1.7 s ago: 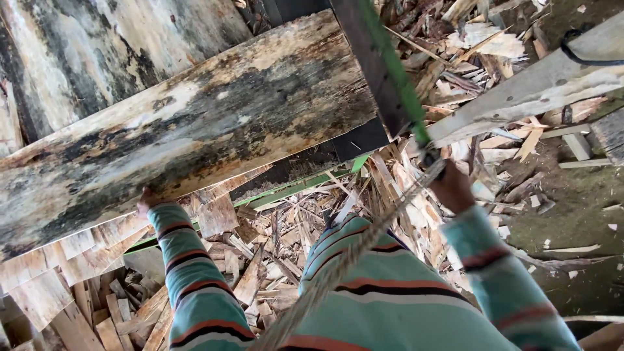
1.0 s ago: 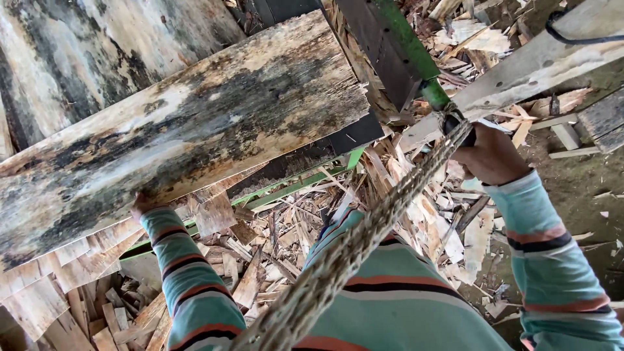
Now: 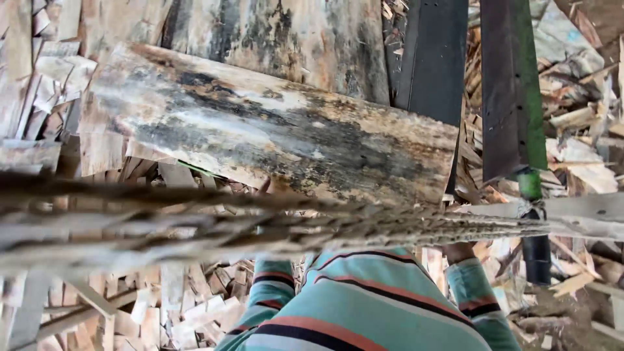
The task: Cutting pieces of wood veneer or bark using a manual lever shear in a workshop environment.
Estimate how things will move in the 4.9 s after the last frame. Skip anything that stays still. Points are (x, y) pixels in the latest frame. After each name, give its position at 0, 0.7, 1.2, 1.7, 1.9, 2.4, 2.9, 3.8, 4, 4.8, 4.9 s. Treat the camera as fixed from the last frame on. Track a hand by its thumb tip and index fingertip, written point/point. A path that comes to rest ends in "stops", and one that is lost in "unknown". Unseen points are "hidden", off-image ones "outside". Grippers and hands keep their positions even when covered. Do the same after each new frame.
green shear lever with blade: (513, 98) (513, 98) (513, 98) (513, 98) (513, 98) (513, 98) (523, 89) (522, 91) (522, 96) (513, 92) (524, 86)
dark-stained veneer sheet: (268, 132) (297, 107) (429, 120) (387, 102) (387, 105) (396, 109) (405, 75) (415, 80) (410, 81) (407, 64) (407, 73)
left hand: (253, 173)/(257, 163) (223, 44)/(227, 39) outside (317, 180)/(311, 163) (293, 179)/(309, 172) (328, 197)/(339, 198) (355, 147)/(356, 141) (363, 123)/(359, 115) (358, 127)/(356, 124) (354, 125)/(353, 124) (348, 140)/(349, 138)
right hand: (426, 232)/(427, 223) (398, 255)/(395, 242) (374, 252)/(372, 241) (416, 257)/(409, 251) (448, 237)/(436, 233) (480, 235)/(473, 225) (498, 227)/(507, 200) (500, 228)/(518, 200) (499, 234)/(523, 202) (479, 233)/(495, 219) (489, 233)/(498, 220)

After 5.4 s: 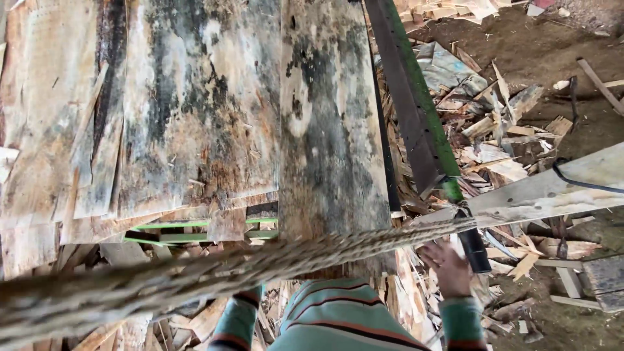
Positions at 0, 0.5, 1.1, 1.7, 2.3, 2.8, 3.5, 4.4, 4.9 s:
dark-stained veneer sheet: (331, 127) (323, 134) (263, 154) (257, 167) (255, 189) (279, 184) (234, 177) outside outside
left hand: (292, 201)/(297, 195) (278, 198)/(283, 190) (258, 245)/(268, 243) (265, 248)/(275, 241) (283, 246)/(280, 237) (227, 246)/(212, 239) (222, 249)/(224, 235) outside (183, 278)/(178, 269)
right hand: (448, 242)/(436, 235) (362, 256)/(360, 240) (327, 273)/(322, 265) (342, 268)/(336, 263) (313, 256)/(305, 254) (321, 239)/(319, 236) (315, 253)/(309, 241) (21, 284)/(5, 270) (232, 257)/(230, 248)

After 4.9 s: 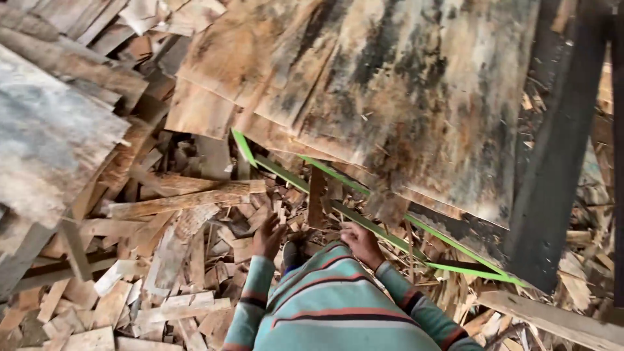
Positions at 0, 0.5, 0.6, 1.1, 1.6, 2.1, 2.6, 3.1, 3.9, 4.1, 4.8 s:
pale jagged veneer sheet: (258, 34) (258, 34) (258, 34) (258, 34) (258, 34) (258, 34) (258, 34) outside (318, 29) (331, 28) (529, 137)
thin wood strip: (273, 63) (273, 63) (273, 63) (273, 63) (273, 63) (273, 63) (273, 63) (324, 2) (336, 63) (354, 57) (519, 220)
left hand: (281, 224)/(274, 212) (313, 146)/(290, 127) (315, 142)/(291, 124) (339, 152)/(315, 132) (315, 132)/(292, 119) (301, 95)/(282, 90) (310, 115)/(312, 105) (306, 107)/(315, 89) (358, 197)/(370, 177) (323, 163)/(324, 160) (465, 185)/(465, 177)
right hand: (341, 234)/(338, 224) (383, 232)/(382, 223) (395, 234)/(394, 225) (405, 220)/(406, 211) (404, 212)/(403, 205) (386, 207)/(383, 200) (387, 210)/(385, 204) (379, 199)/(377, 195) (353, 149)/(357, 143) (371, 159)/(371, 153) (502, 281)/(504, 266)

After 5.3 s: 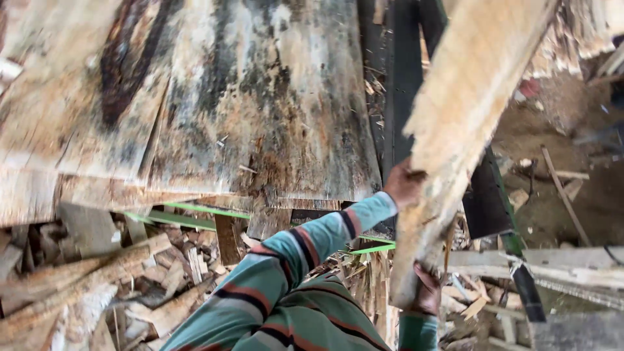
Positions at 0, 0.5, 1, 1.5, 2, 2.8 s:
green shear lever with blade: (485, 190) (485, 190) (485, 190) (485, 190) (485, 190) (534, 179)
pale jagged veneer sheet: (463, 117) (397, 132) (407, 150) (389, 144) (447, 147) (443, 166)
thin wood strip: (449, 239) (468, 230) (489, 220) (515, 207) (473, 222) hidden
left hand: (417, 162)/(425, 164) (353, 174)/(354, 173) (349, 193)/(353, 187) (306, 170)/(313, 161) (375, 199)/(373, 188) (398, 214)/(390, 203)
right hand: (417, 266)/(421, 251) (384, 261)/(384, 248) (426, 248)/(411, 237) (374, 234)/(370, 241) (406, 289)/(404, 285) (531, 280)/(520, 271)

